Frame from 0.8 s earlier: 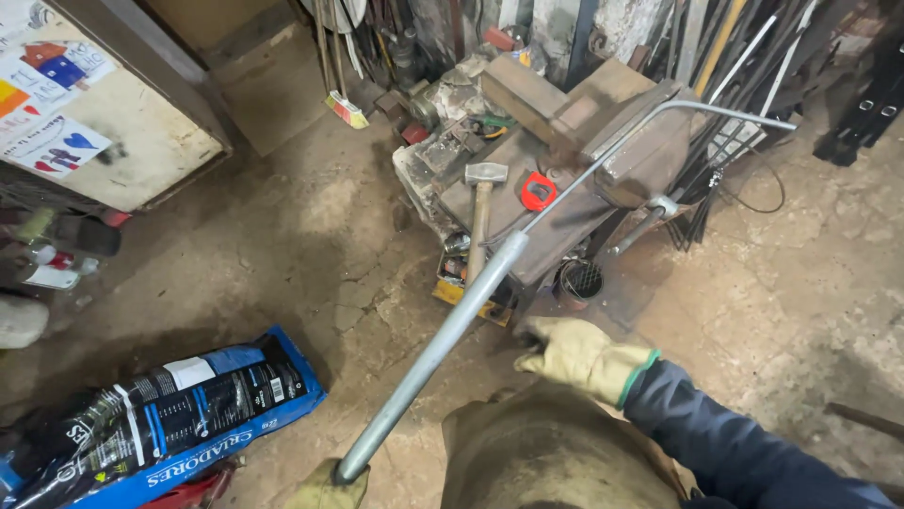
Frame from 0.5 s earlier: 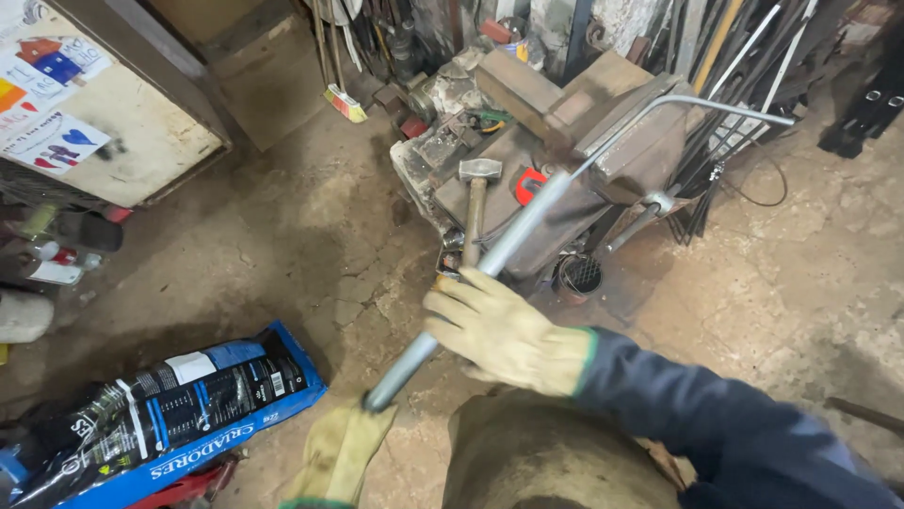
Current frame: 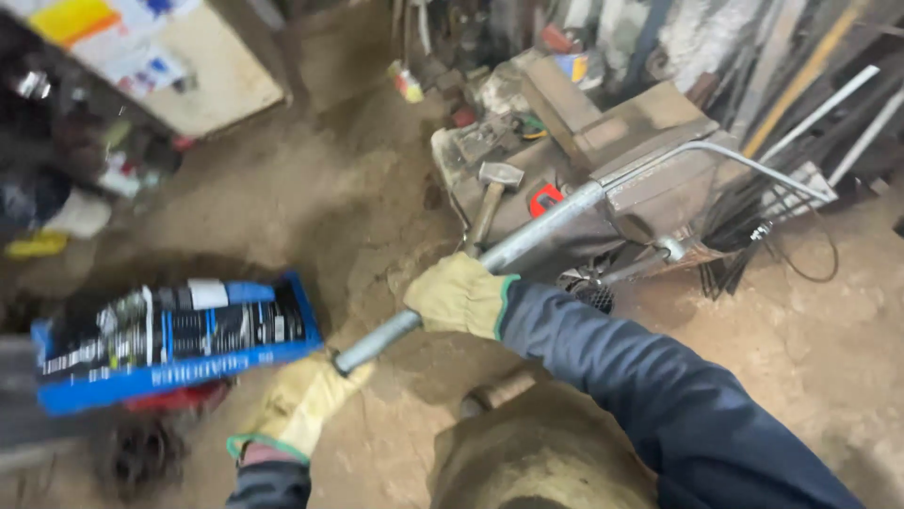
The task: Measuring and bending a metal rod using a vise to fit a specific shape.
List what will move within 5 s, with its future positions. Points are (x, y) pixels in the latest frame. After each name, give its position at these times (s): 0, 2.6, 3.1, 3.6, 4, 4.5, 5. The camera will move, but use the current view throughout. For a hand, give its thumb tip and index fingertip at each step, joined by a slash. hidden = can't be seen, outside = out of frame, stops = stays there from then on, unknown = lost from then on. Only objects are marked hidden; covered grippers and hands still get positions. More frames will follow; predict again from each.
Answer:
galvanized steel pipe: (469, 276) (479, 411) (613, 266) (644, 232) (640, 214) (628, 223) (613, 205)
U-shaped bent metal rod: (647, 165) (582, 274) stops
right hand: (430, 312)/(433, 308) (485, 423)/(489, 417) (569, 368)/(566, 373) (674, 330)/(689, 312) (693, 305)/(716, 263) (691, 289)/(713, 253) (673, 299)/(691, 252)

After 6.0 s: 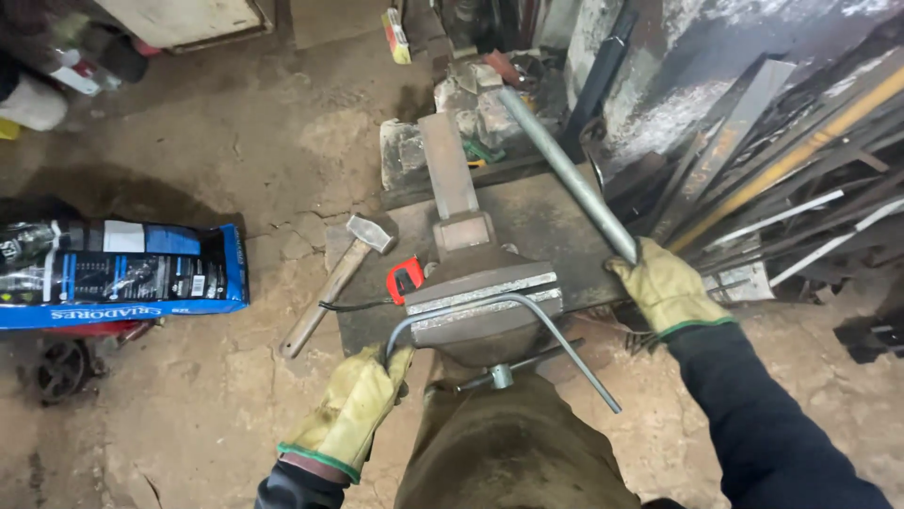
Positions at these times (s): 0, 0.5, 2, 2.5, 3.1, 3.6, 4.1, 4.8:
galvanized steel pipe: (569, 177) (575, 177) (650, 196) (650, 196) (650, 196) hidden hidden hidden
U-shaped bent metal rod: (459, 307) (461, 305) (519, 341) outside outside outside outside outside
left hand: (407, 351)/(400, 362) (410, 346)/(395, 345) (474, 336)/(470, 368) outside outside outside outside outside
right hand: (610, 263)/(634, 250) (606, 270)/(635, 240) (714, 364)/(682, 366) outside outside outside outside outside

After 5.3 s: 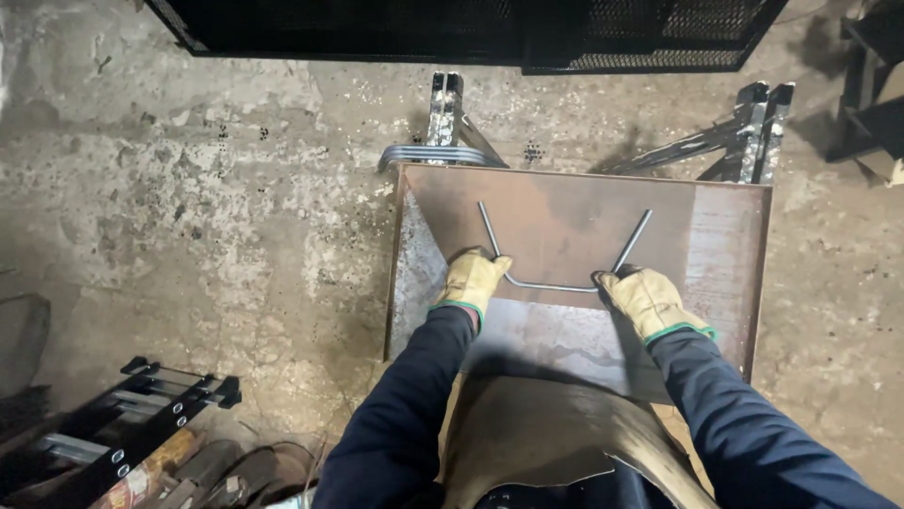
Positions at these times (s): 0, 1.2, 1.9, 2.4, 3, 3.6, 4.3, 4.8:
U-shaped bent metal rod: (552, 287) (556, 290) (558, 286) (559, 283) (561, 286) (563, 289) (645, 248) (627, 264)
left hand: (509, 260)/(488, 267) (513, 255)/(490, 268) (513, 256)/(497, 272) (516, 254)/(496, 274) (518, 253)/(488, 259) (520, 256)/(496, 267) (657, 346)/(661, 337) (664, 369)/(647, 365)
right hand: (598, 275)/(616, 286) (605, 276)/(621, 280) (607, 274)/(618, 286) (614, 277)/(626, 281) (612, 272)/(622, 290) (609, 275)/(625, 289) (735, 175)/(732, 198) (699, 157)/(720, 170)

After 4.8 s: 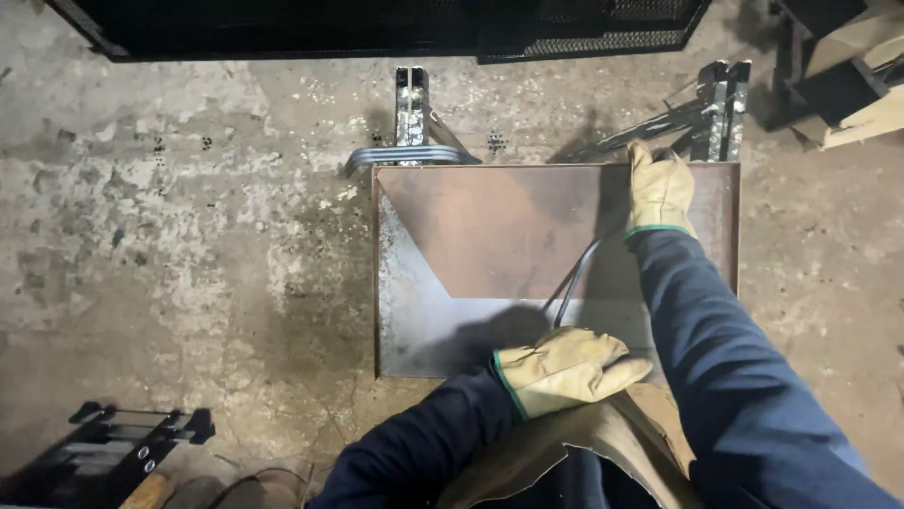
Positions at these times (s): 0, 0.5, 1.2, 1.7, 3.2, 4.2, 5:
U-shaped bent metal rod: (582, 262) (574, 256) (547, 292) (531, 282) (535, 281) (538, 279) (536, 325)
left hand: (632, 372)/(615, 368) (632, 356)/(641, 347) (476, 218)/(487, 234) (480, 240)/(468, 266) (474, 234)/(466, 254) (478, 235)/(471, 256) (486, 285)/(471, 298)
right hand: (635, 146)/(655, 155) (642, 148)/(651, 169) (663, 177)/(645, 180) (580, 264)/(601, 263) (585, 268)/(594, 263) (589, 265)/(601, 259) (589, 300)/(600, 303)

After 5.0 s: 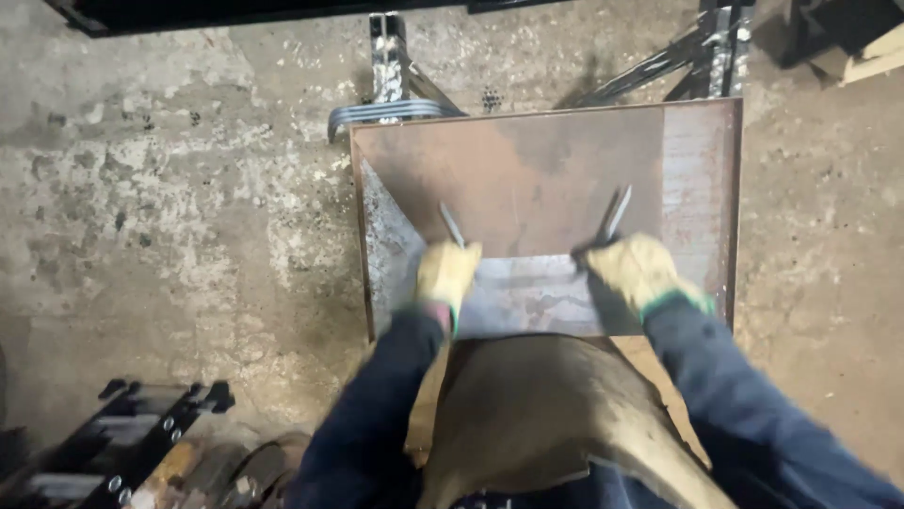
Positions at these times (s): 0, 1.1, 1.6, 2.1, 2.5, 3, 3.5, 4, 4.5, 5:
U-shaped bent metal rod: (530, 290) (544, 332) (551, 336) (546, 343) (444, 233) (353, 60) (374, 84) (372, 77) (374, 88) (363, 90)
left hand: (477, 251)/(463, 265) (492, 303)/(477, 323) (491, 336)/(469, 342) (539, 365)/(536, 360) (416, 267)/(411, 254) (302, 50)/(308, 59) (321, 72)/(322, 79) (346, 83)/(339, 81) (355, 88)/(353, 79) (390, 85)/(367, 74)
right hand: (585, 263)/(596, 267) (611, 287)/(636, 291) (621, 329)/(642, 329) (621, 348)/(633, 339) (565, 313)/(579, 311) (534, 275)/(547, 299) (536, 277)/(549, 305) stops

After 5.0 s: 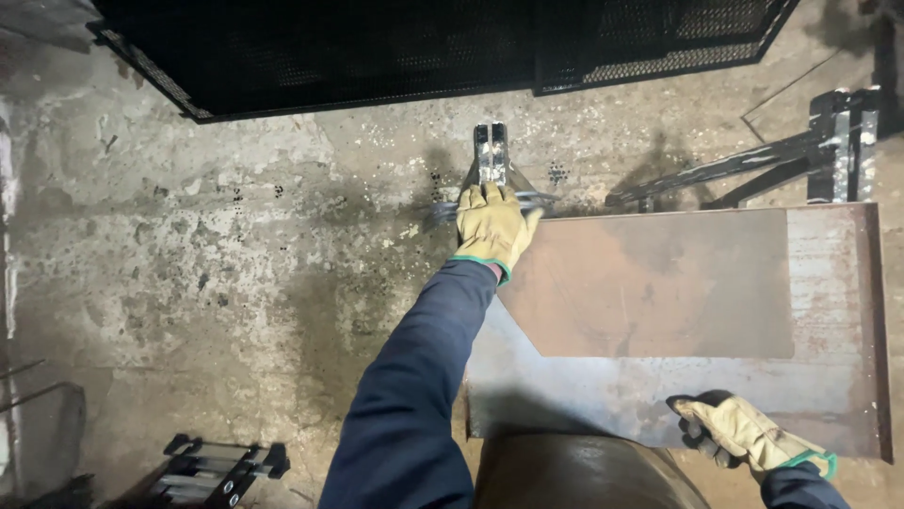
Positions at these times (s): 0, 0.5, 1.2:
left hand: (532, 210)/(505, 196) (466, 187)/(442, 175) (410, 185)/(411, 198)
right hand: (677, 402)/(694, 430) (676, 401)/(694, 432) (697, 405)/(717, 431)

